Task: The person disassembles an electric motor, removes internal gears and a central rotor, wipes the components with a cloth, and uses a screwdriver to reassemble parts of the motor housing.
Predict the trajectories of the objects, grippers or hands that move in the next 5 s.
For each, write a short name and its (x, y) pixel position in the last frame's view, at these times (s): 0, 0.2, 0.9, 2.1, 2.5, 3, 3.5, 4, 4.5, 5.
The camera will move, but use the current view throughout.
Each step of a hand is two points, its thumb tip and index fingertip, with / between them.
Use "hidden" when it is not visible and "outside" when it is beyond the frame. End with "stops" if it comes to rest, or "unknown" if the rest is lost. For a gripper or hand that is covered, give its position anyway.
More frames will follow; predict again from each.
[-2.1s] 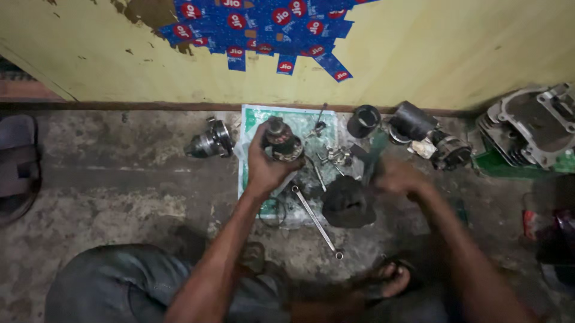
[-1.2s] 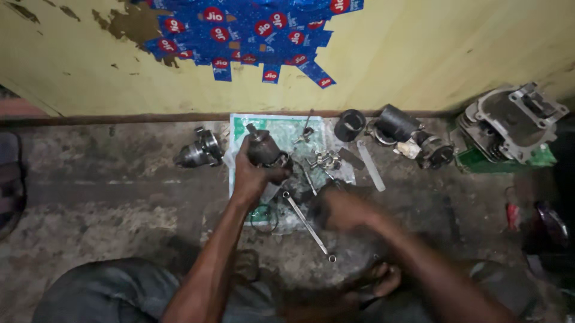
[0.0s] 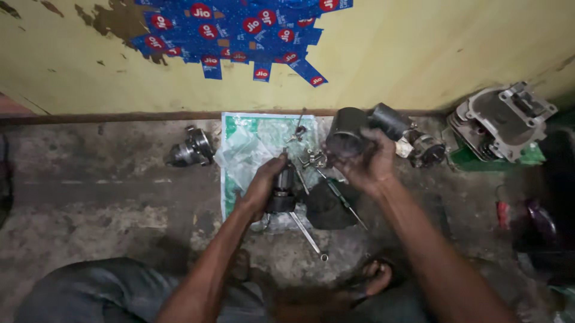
motor rotor with end cap: (283, 188) (283, 190) (294, 198) (296, 210) (291, 209) (292, 204) (293, 200) (295, 197) hidden hidden
black cylindrical motor housing: (347, 133) (337, 144) (307, 149) (305, 164) (299, 168) (296, 164) (292, 163) (295, 164) (302, 172) (302, 170)
left hand: (284, 155)/(290, 169) (284, 157)/(292, 169) (309, 182)/(295, 168) (315, 190)/(291, 166) (308, 195)/(287, 167) (305, 189)/(299, 155) (302, 187)/(287, 162) (304, 197)/(295, 158) (319, 203)/(288, 149) (314, 202)/(292, 161)
right hand: (365, 131)/(339, 124) (351, 152)/(336, 129) (314, 150)/(316, 128) (316, 160)/(301, 158) (305, 165)/(306, 159) (297, 153)/(308, 151) (296, 151)/(305, 152) (297, 151)/(308, 145) (297, 154)/(316, 138) (305, 160)/(313, 137)

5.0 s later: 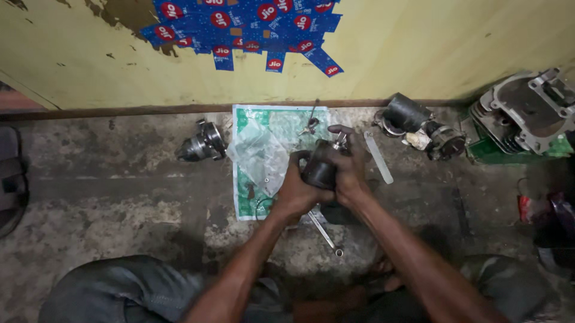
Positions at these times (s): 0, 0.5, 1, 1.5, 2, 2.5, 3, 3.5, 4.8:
black cylindrical motor housing: (323, 165) (333, 167) stops
left hand: (332, 197)/(308, 155) (335, 196)/(312, 150) (334, 196)/(331, 181) (336, 196)/(332, 179) (338, 192)/(333, 184) (341, 191)/(337, 184) (319, 179)/(338, 180) (316, 176)/(343, 183) (303, 149)/(334, 171)
right hand: (323, 154)/(331, 131) (341, 156)/(340, 131) (341, 155)/(342, 136) (349, 152)/(343, 135) (350, 150)/(338, 136) (350, 150)/(344, 134) (350, 154)/(340, 132) (349, 154)/(339, 133) (351, 149)/(338, 124)

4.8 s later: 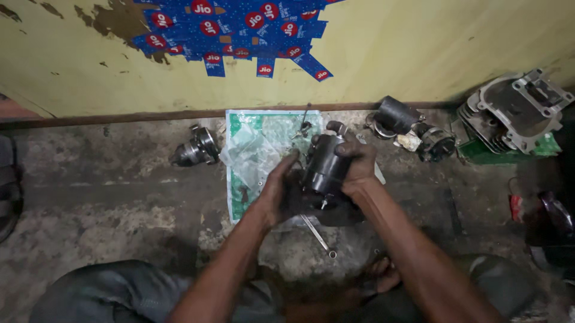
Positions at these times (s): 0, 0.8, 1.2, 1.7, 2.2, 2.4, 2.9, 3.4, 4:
motor rotor with end cap: (322, 196) (247, 166) (253, 168) (262, 172) (262, 171) (264, 171) (256, 165) (262, 169) hidden
black cylindrical motor housing: (327, 166) (222, 147) (232, 148) (243, 151) (243, 151) (245, 151) (237, 149) (246, 154) (268, 159)
long steel bolt: hidden hidden hidden hidden hidden (332, 172) (294, 168) (279, 168) hidden
left hand: (294, 152)/(326, 173) (196, 139)/(230, 134) (206, 139)/(241, 138) (218, 142)/(254, 142) (216, 141)/(252, 142) (220, 143)/(255, 143) (210, 143)/(250, 140) (222, 146)/(261, 148) (249, 148)/(281, 154)
right hand: (342, 151)/(328, 126) (324, 160)/(325, 152) (320, 170)/(319, 161) (314, 175)/(315, 165) (326, 153)/(324, 149) (335, 150)/(332, 149) (324, 176)/(326, 170) (307, 184)/(311, 178) (285, 179)/(293, 170)

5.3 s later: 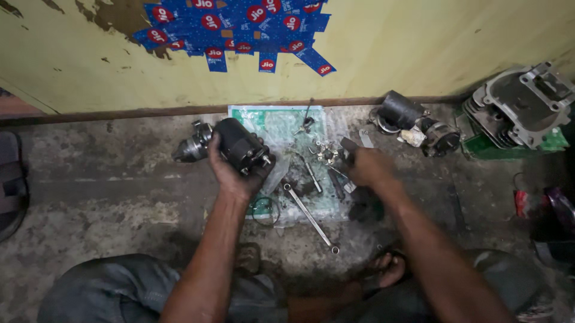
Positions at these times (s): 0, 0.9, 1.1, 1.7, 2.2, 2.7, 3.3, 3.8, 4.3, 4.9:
motor rotor with end cap: (256, 161) (265, 165) (262, 161) (285, 162) (279, 167) (297, 172) (285, 165) hidden hidden hidden
black cylindrical motor housing: (235, 141) (246, 148) (243, 149) (263, 151) (258, 150) (277, 151) (261, 148) (280, 156) (318, 150) (336, 145)
long steel bolt: (338, 172) (302, 159) (281, 170) (288, 179) (283, 181) hidden hidden hidden hidden hidden
left hand: (214, 135)/(244, 132) (226, 142)/(258, 143) (220, 144)/(251, 141) (244, 145)/(268, 141) (236, 142)/(265, 138) (259, 145)/(287, 146) (241, 145)/(270, 135) (284, 168)/(298, 156) (296, 178)/(280, 138) (218, 157)/(193, 123)
right hand: (344, 171)/(352, 164) (308, 160)/(310, 167) (296, 178)/(299, 176) (280, 187)/(292, 165) (291, 195)/(301, 180) (296, 178)/(309, 162) (309, 167)/(309, 153) (282, 181)/(304, 147) (312, 158)/(316, 146) (334, 157)/(346, 134)

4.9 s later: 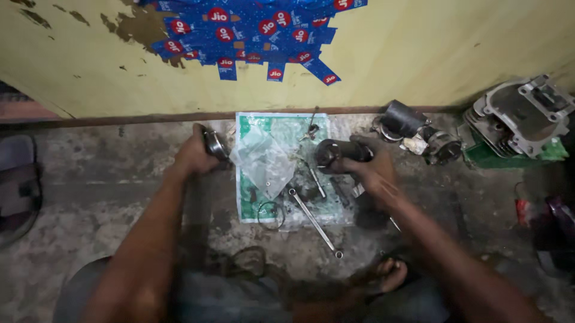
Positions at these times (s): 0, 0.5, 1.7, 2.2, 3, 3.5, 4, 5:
black cylindrical motor housing: (341, 153) (338, 192) stops
metal gear-end housing: (212, 145) (251, 161) (267, 169) (274, 169) (273, 172) (287, 176) (283, 171) (288, 172)
left hand: (226, 163)/(204, 131) (262, 176)/(241, 135) (282, 193)/(260, 151) (285, 192)/(266, 153) (292, 195)/(269, 157) (297, 191)/(283, 155) (290, 184)/(276, 151) (304, 196)/(283, 158)
right hand: (339, 165)/(351, 143) (323, 204)/(346, 172) (331, 174)/(327, 157) (342, 164)/(341, 163) (366, 158)/(370, 152) (303, 177)/(304, 169) (294, 187)/(298, 179) (309, 175)/(308, 174)

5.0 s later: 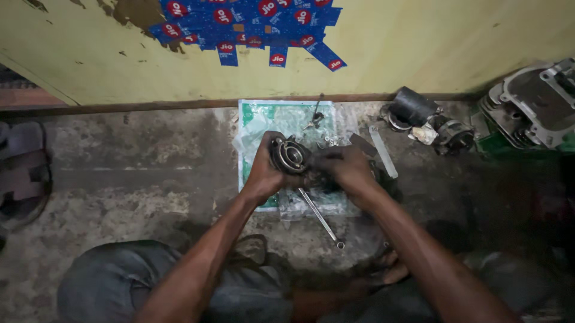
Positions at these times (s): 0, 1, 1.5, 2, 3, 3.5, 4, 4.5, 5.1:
black cylindrical motor housing: (337, 178) (337, 178) (337, 178) (337, 172) (312, 157) (310, 164) (307, 166) stops
metal gear-end housing: (289, 156) (294, 162) (300, 165) (281, 164) (283, 170) stops
left hand: (307, 181)/(286, 141) (307, 185)/(291, 148) (311, 191)/(296, 148) (296, 185)/(272, 149) (297, 194)/(276, 157) (300, 193)/(276, 157) (299, 193)/(277, 159) stops
right hand: (313, 159)/(311, 159) (318, 159)/(314, 167) (321, 146)/(330, 159) (321, 194)/(350, 148) (302, 179)/(322, 146) (304, 184)/(325, 152) (311, 176)/(319, 145) (311, 175)/(320, 148) (304, 174)/(322, 147)

